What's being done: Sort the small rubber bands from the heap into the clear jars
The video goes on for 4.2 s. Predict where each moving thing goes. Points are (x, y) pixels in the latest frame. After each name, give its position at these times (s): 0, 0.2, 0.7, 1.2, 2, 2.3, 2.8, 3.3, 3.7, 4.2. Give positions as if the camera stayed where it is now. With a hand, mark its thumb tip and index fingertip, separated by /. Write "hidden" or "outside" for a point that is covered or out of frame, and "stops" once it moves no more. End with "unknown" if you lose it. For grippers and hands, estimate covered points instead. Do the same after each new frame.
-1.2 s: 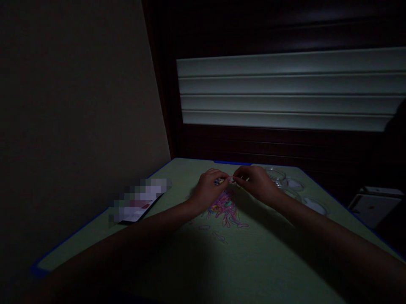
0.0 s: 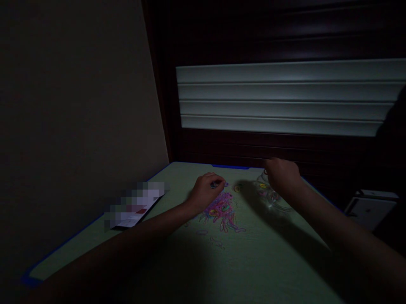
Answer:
left hand: (223, 183)/(226, 185) (223, 183)/(225, 185) (221, 183)/(223, 185) (225, 186)/(222, 188) (225, 183)/(229, 185) (218, 182)/(224, 183) (215, 182)/(220, 181) (219, 187)/(224, 184) stops

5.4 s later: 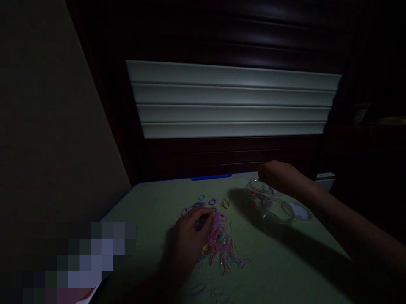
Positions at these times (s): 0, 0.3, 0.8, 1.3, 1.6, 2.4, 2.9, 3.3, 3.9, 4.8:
pink rubber band: hidden hidden hidden hidden hidden hidden (214, 223) (212, 212) (213, 209) (229, 195)
left hand: (212, 216)/(214, 215) (212, 216)/(215, 216) (213, 219)/(216, 219) (215, 224)/(219, 227) (214, 224)/(216, 229) (215, 234)/(217, 238) (211, 221)/(215, 225) (209, 209)/(212, 212) (212, 208)/(214, 211) (212, 217)/(216, 219)
right hand: (263, 178)/(263, 180) (264, 178)/(264, 179) (261, 177)/(259, 180) (246, 179)/(250, 182) (241, 184)/(246, 189) (234, 196)/(237, 197) (232, 198)/(236, 198) (228, 204)/(229, 207) (220, 212)/(216, 211) (235, 192)/(230, 195)

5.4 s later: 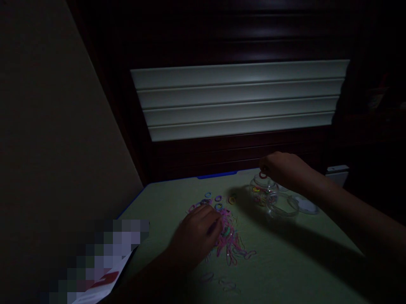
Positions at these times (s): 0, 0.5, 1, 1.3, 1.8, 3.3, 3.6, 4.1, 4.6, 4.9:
left hand: (220, 221)/(222, 224) (220, 221)/(222, 224) (219, 221)/(222, 223) (219, 222)/(223, 225) (228, 238)/(228, 241) (210, 206)/(215, 206) (210, 205)/(214, 207) (214, 207)/(218, 208) stops
right hand: (267, 170)/(266, 172) (268, 171)/(268, 172) (262, 172)/(263, 173) (248, 182)/(250, 185) (242, 190)/(244, 192) (224, 197)/(221, 202) (223, 209)/(224, 204) (222, 209)/(221, 206) (226, 207)/(221, 207) (229, 205)/(222, 205)

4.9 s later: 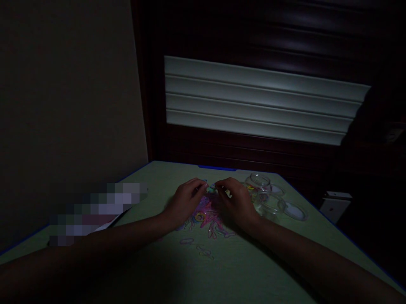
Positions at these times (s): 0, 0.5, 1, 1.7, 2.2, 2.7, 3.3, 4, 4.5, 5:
green rubber band: (211, 189) (235, 160) (259, 175) hidden hidden hidden hidden hidden hidden hidden
yellow rubber band: (199, 217) (199, 217) (199, 217) (199, 217) (199, 217) hidden hidden (201, 215) (200, 209) (200, 217)
left hand: (208, 186)/(211, 190) (208, 186)/(210, 189) (207, 185)/(210, 189) (203, 182)/(206, 187) (191, 162)/(198, 174) (199, 212)/(201, 216) (199, 221)/(203, 223) (194, 216)/(200, 221) (194, 212)/(202, 214) (195, 218)/(200, 225)
right hand: (220, 189)/(215, 187) (243, 160)/(236, 159) (265, 171)/(262, 173) (223, 182)/(218, 180) (220, 202)/(214, 204) (219, 203)/(215, 205) (218, 204)/(214, 206) (217, 209)/(210, 210) (212, 216)/(204, 214) (207, 221)/(201, 218)

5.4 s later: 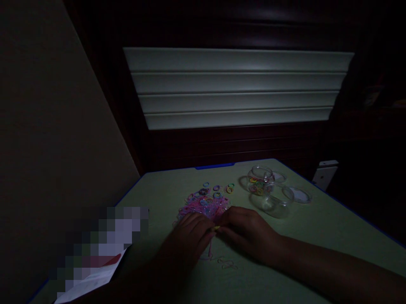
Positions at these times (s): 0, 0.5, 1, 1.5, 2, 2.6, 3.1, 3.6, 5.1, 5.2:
yellow rubber band: (217, 228) (216, 229) (227, 200) (269, 161) hidden hidden hidden hidden hidden hidden
left hand: (211, 233)/(217, 233) (211, 233)/(215, 237) (209, 231)/(214, 233) (209, 232)/(215, 233) (207, 228)/(210, 228) (210, 231)/(214, 232) (209, 231)/(212, 232) (209, 231)/(212, 232) (206, 227)/(211, 229) (207, 227)/(211, 229)
right hand: (222, 233)/(218, 232) (223, 234)/(221, 233) (238, 211)/(233, 207) (276, 164)/(271, 164) (269, 171)/(264, 168) (234, 230)/(233, 229) (235, 232)/(228, 226) (234, 237)/(227, 232) (234, 228)/(226, 226) (233, 228)/(224, 226)

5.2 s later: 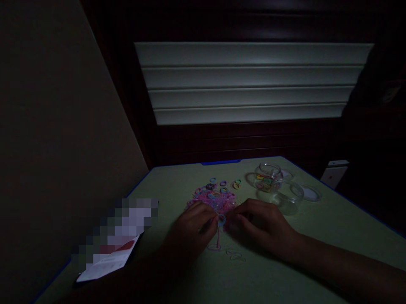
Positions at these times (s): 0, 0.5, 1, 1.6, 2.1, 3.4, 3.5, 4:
light blue rubber band: (221, 220) (226, 226) (227, 227) (245, 196) (278, 161) hidden hidden hidden
left hand: (215, 219)/(219, 222) (220, 228)/(227, 228) (222, 230)/(229, 230) (220, 230)/(227, 231) (221, 230)/(228, 231) (215, 220)/(220, 224) (215, 220)/(220, 223) (223, 212)/(228, 212)
right hand: (241, 221)/(232, 219) (234, 230)/(227, 228) (237, 231)/(231, 229) (258, 204)/(248, 198) (286, 163)/(281, 161) (259, 197)/(250, 195) (257, 202)/(248, 200) (257, 201)/(247, 201)

